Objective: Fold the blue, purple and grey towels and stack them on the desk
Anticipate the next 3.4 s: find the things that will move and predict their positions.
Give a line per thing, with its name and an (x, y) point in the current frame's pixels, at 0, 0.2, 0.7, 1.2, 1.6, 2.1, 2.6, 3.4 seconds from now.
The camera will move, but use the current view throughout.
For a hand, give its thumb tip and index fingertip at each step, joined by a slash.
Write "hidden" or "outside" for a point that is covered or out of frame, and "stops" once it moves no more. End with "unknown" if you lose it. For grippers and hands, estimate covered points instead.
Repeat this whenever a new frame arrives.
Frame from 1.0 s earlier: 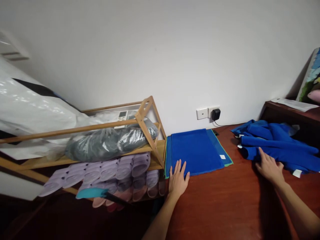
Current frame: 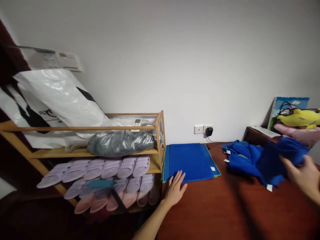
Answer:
blue towel: (280, 160) (223, 186) (196, 225) (215, 234) (216, 239) (207, 234) (221, 229) (224, 229)
left hand: (185, 184)/(185, 173) (200, 192)/(197, 176) (206, 204)/(203, 179) (206, 205)/(203, 186) (213, 223)/(216, 200) (181, 234)/(181, 211) outside/(202, 227) outside/(175, 223)
right hand: (281, 160)/(285, 159) (231, 175)/(233, 174) (204, 196)/(207, 197) (223, 186)/(222, 193) (221, 208)/(219, 193) unknown

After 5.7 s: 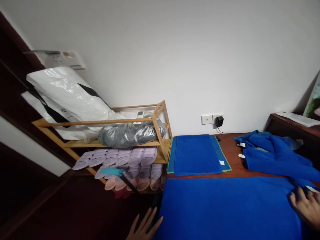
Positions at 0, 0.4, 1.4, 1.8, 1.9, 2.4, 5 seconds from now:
blue towel: (230, 210) (241, 223) (245, 218) (246, 225) (248, 227) outside (222, 220)
left hand: outside/(165, 217) outside/(183, 211) (235, 185)/(233, 179) (237, 176)/(234, 175) (237, 174)/(235, 173) (216, 172)/(215, 168) (156, 187)/(152, 188)

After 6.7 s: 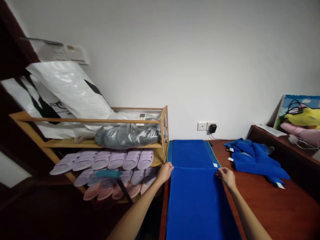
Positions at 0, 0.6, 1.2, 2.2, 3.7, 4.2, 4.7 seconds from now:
blue towel: (198, 203) (196, 202) (199, 223) (203, 238) outside (217, 227) (201, 191)
left hand: (173, 167)/(173, 168) (187, 178)/(184, 166) (186, 198)/(182, 183) (172, 218)/(176, 203) (168, 214)/(165, 207) (169, 182)/(166, 177) (179, 150)/(175, 152)
right hand: (219, 167)/(217, 169) (206, 176)/(207, 167) (211, 196)/(214, 183) (230, 218)/(228, 208) (273, 216)/(268, 205) (279, 188)/(271, 179) unknown

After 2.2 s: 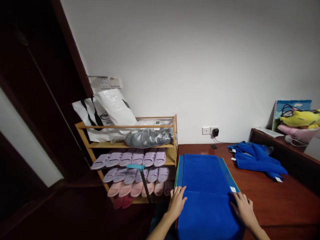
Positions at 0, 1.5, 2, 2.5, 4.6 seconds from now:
blue towel: (209, 215) (210, 193) (210, 179) (204, 172) (199, 164)
left hand: (184, 198)/(186, 188) (183, 175)/(181, 175) (183, 154)/(181, 154) (187, 146)/(184, 148) (189, 178)/(192, 168)
right hand: (231, 201)/(229, 195) (250, 180)/(250, 177) (248, 158)/(249, 158) unknown

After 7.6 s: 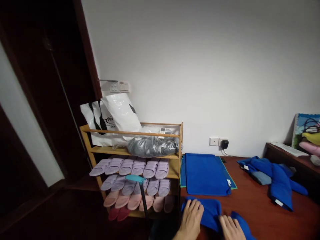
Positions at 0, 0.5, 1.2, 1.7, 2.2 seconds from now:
blue towel: (214, 215) (207, 226) outside (242, 235) outside
left hand: (198, 222)/(204, 208) (203, 232)/(208, 222) outside (235, 239)/(234, 224) outside/(195, 221)

